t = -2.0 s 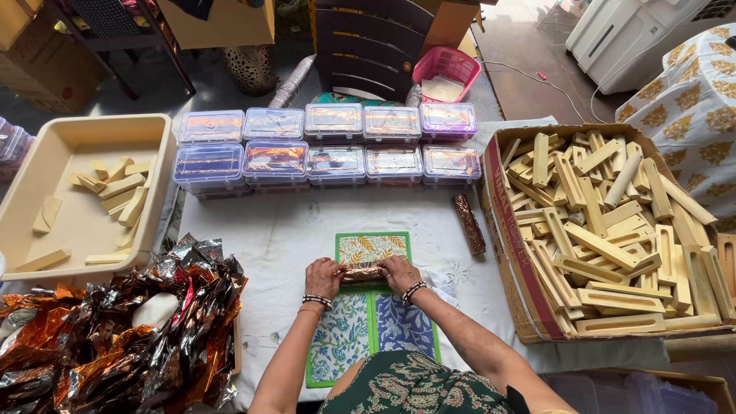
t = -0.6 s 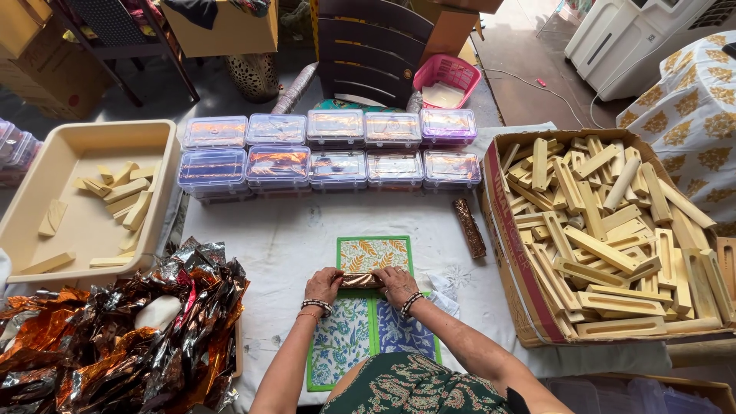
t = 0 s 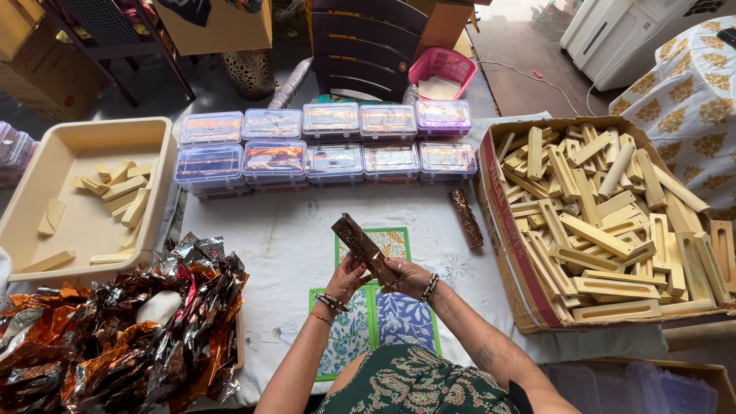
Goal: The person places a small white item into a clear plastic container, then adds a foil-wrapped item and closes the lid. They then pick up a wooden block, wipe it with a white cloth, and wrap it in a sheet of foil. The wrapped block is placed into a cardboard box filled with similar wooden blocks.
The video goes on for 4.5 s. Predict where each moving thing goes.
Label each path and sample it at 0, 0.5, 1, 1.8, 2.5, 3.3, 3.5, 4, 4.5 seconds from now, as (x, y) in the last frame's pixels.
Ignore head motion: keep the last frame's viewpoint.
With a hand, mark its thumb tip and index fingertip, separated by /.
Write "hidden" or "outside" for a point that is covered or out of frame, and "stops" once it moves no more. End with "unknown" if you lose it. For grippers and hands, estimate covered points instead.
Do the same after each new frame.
copper foil-wrapped block: (365, 248) (360, 248) (360, 251) (373, 267) (453, 218) stops
left hand: (365, 264)/(365, 245) (365, 257)/(359, 249) (369, 256)/(356, 247) (344, 247)/(336, 241) (343, 301)/(344, 298) (340, 299)/(341, 294) (339, 298)/(340, 292) (339, 297)/(340, 292) (344, 300)/(347, 295)
right hand: (386, 258)/(376, 266) (383, 259)/(372, 247) (373, 278)/(379, 244) (396, 278)/(387, 262) (457, 236)/(464, 225) (451, 243)/(465, 228) (442, 254)/(451, 240) (412, 303)/(418, 285) (414, 303)/(419, 286)

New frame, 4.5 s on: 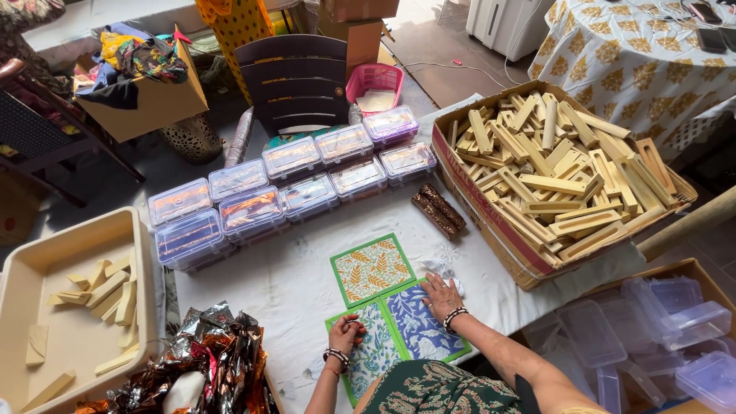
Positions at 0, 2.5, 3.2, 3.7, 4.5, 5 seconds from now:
clear plastic container with hinged lid: hidden hidden (474, 308) (352, 308) (366, 273) (368, 288)
small white cloth: (446, 281) (446, 281) (446, 281) (417, 284) (367, 291) (382, 264)
left hand: (357, 321)/(358, 316) (350, 316)/(349, 316) (379, 306)/(379, 301) (329, 314)/(329, 308) (343, 286)/(341, 277) (350, 290)/(348, 284)
right hand: (423, 300)/(422, 282) (584, 328)/(605, 338) (473, 288)/(476, 279) (414, 290)/(414, 267) (367, 278)/(362, 263) (377, 250)/(371, 230)

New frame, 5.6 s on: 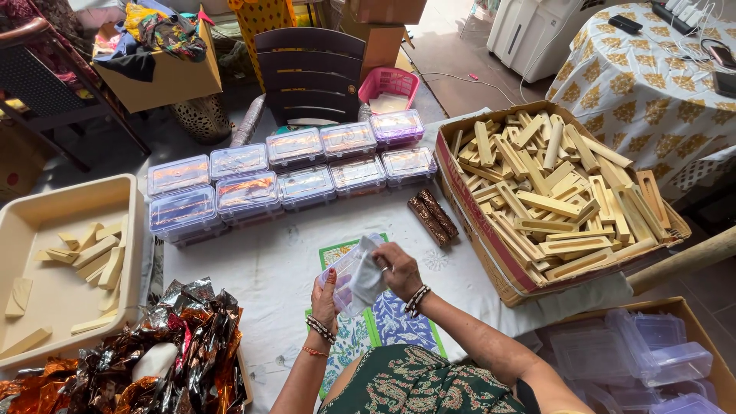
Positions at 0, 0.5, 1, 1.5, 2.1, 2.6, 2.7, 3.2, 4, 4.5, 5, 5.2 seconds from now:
clear plastic container with hinged lid: (351, 273) (367, 270) (355, 273) (350, 277) (358, 282) (354, 277) (362, 280) (341, 262) (353, 270) (362, 263) (359, 268) (345, 262)
small white cloth: (367, 274) (350, 279) (362, 267) (372, 257) (375, 249) (385, 263) (390, 253) (387, 271) (392, 258) (389, 258) stops
left hand: (330, 273)/(335, 270) (337, 276)/(339, 271) (325, 271)/(330, 269) (323, 270)/(326, 269) (335, 273)/(339, 271) (314, 267)/(317, 259) (325, 269)/(330, 262) (306, 263)/(306, 259) (314, 263)/(304, 251) (338, 269)/(339, 265) (339, 273)/(337, 268) (319, 268)/(319, 261)
right hand: (372, 262)/(371, 259) (341, 304)/(342, 269) (354, 284)/(349, 260) (362, 257)/(361, 231) (368, 245)/(369, 225) (381, 244)/(373, 238) (384, 234)/(376, 229) (386, 251)/(376, 246) (384, 260)/(376, 250) (351, 298)/(343, 268) (375, 243)/(380, 223) (379, 251)/(378, 238)

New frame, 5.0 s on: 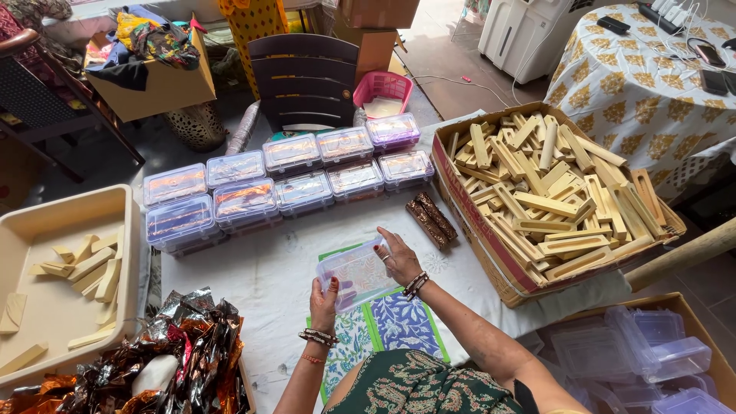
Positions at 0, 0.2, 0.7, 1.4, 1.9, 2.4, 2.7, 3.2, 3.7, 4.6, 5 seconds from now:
clear plastic container with hinged lid: (358, 273) (344, 267) (349, 268) (353, 256) (365, 254) (360, 277) (367, 265) (353, 256) (359, 261) (356, 262) (357, 267)
small white cloth: (385, 262) (384, 262) (383, 255) (382, 244) (387, 234) (386, 231) (385, 229) (384, 226) (386, 236) (403, 272) (401, 270)
left hand: (338, 278)/(336, 273) (317, 273)/(317, 267) (323, 273)/(324, 267) (347, 274)/(338, 262) (356, 277)/(342, 258) (324, 269)/(319, 254) (349, 275)/(347, 263) (326, 265)/(331, 262) (338, 271)/(341, 264) (328, 273)/(325, 255) (337, 283)/(328, 258)
right hand: (374, 248)/(378, 227) (377, 255)/(376, 242) (384, 247)/(376, 242) (369, 261)/(376, 234) (382, 230)/(397, 210) (382, 264)/(373, 243) (359, 263)/(358, 234) (372, 261)/(368, 236) (368, 272)/(364, 245) (401, 241)/(390, 232) (393, 250)/(387, 240)

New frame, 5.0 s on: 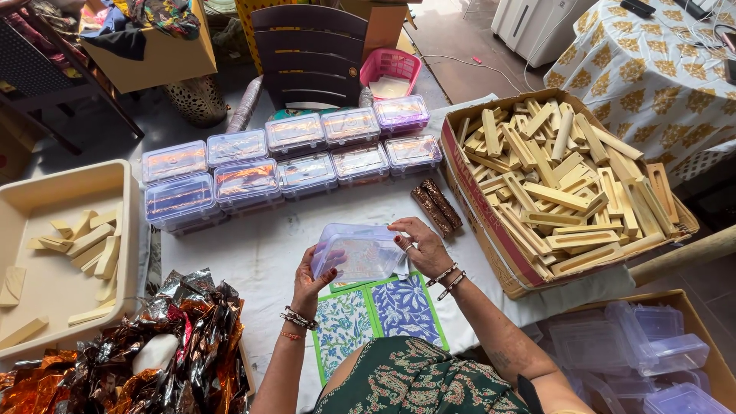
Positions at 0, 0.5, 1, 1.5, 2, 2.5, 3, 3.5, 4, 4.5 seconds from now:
clear plastic container with hinged lid: (358, 255) (361, 257) (361, 266) (367, 274) (370, 268) (361, 273) (358, 272) (374, 263) (364, 278) (333, 303)
small white cloth: (403, 260) (412, 243) hidden hidden hidden hidden (397, 262) (409, 242) (391, 247) (399, 248)
left hand: (337, 271)/(328, 244) (341, 274)/(334, 248) (352, 283)/(345, 256) (358, 287)/(349, 260) (319, 264)/(333, 244) (334, 274)/(349, 246) (334, 273)/(354, 249) (325, 268)/(339, 250) (328, 274)/(341, 272) (301, 295)/(302, 294)
right hand: (395, 239)/(389, 228) (397, 243)/(399, 237) (376, 262)/(373, 245) (382, 264)/(386, 258) (386, 257)/(384, 239) (381, 259)/(381, 239) (389, 255)/(390, 239) (399, 246)/(401, 239) (392, 247)/(391, 243) (405, 295)/(401, 274)

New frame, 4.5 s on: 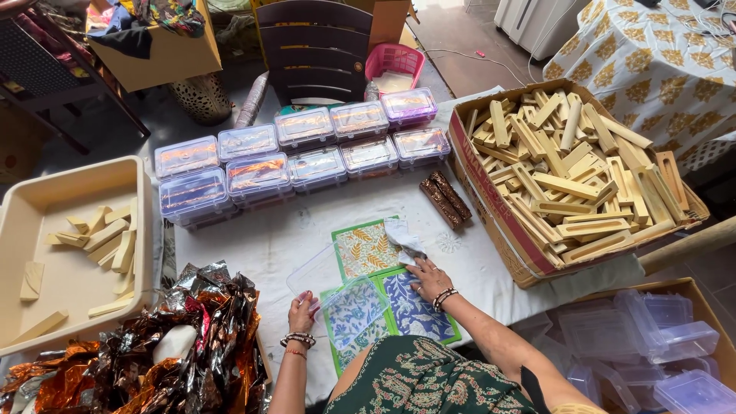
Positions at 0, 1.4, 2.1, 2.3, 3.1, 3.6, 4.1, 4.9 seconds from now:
clear plastic container with hinged lid: (339, 296) (336, 299) (334, 300) (333, 298) (334, 300) (336, 300) (336, 300) (355, 267)
small white cloth: (403, 238) (403, 238) (403, 238) (405, 240) (447, 247) (464, 248) stops
left hand: (308, 288)/(308, 288) (304, 308)/(302, 301) (302, 309)/(299, 303) (302, 308)/(299, 303) (301, 310)/(298, 304) (303, 311)/(300, 305) (308, 317)/(300, 304) (330, 275)/(314, 256)
right hand: (412, 287)/(407, 266) (413, 289)/(408, 269) (413, 290)/(407, 269) (412, 281)/(411, 265) (445, 270)/(447, 264) (444, 222)/(454, 205) (445, 223)/(448, 209) (442, 229)/(446, 213)

